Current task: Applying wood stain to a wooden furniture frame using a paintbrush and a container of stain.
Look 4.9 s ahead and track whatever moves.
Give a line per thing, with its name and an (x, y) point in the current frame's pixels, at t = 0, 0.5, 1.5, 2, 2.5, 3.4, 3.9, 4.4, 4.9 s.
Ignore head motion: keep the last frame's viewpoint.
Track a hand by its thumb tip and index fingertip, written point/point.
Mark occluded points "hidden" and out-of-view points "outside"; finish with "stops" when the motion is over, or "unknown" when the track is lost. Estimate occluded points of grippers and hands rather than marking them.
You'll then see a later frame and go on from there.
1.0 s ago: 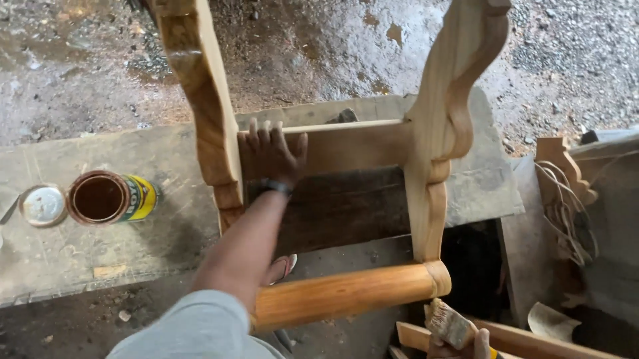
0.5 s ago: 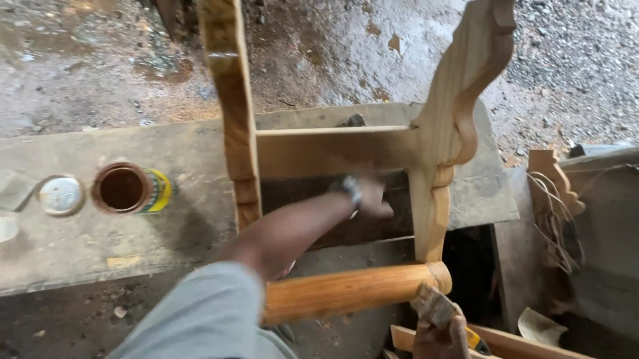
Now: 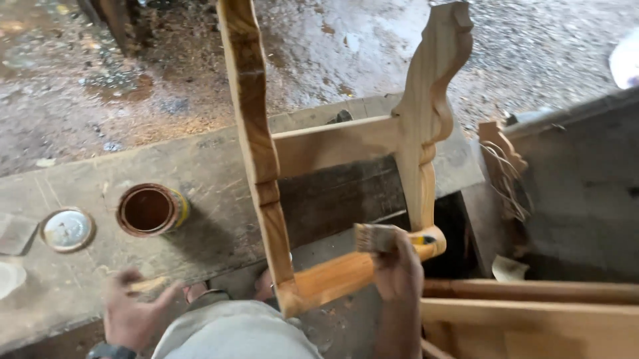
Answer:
open stain can with yellow label: (153, 209) (153, 209) (180, 220) (206, 224) (194, 222) (148, 210) (139, 211) (141, 207) (146, 206)
paintbrush with yellow and black handle: (393, 238) (274, 274) (195, 202) (265, 197) (279, 213) (319, 173) (326, 176) (301, 183) (310, 183)
left hand: (184, 285)/(143, 277) (156, 256)/(108, 206) (186, 251)/(167, 193) (197, 253)/(197, 193) (194, 257)/(188, 191) (186, 226)/(141, 184) (171, 238)/(120, 190) (176, 233)/(132, 186) (183, 231)/(139, 183)
right hand: (398, 233)/(391, 229) (270, 270)/(273, 264) (175, 208)/(196, 205) (257, 200)/(262, 195) (273, 221)/(274, 210) (313, 173)/(312, 168) (315, 177)/(319, 170) (296, 182)/(299, 176) (304, 185)/(303, 176)

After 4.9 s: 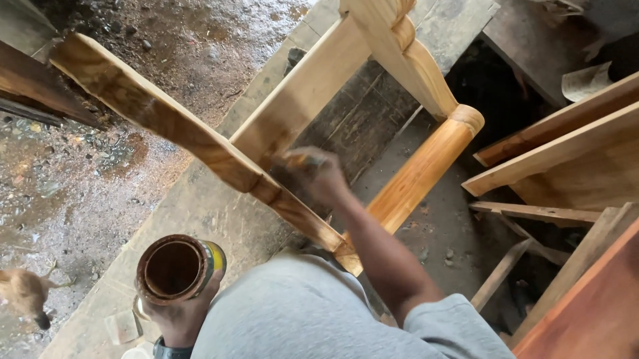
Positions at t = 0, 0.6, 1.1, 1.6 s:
paintbrush with yellow and black handle: (298, 161) (294, 163) (305, 152) (312, 145)
right hand: (294, 165)/(287, 159) (287, 167)/(285, 159) (296, 157)/(293, 151) (305, 151)/(302, 145)

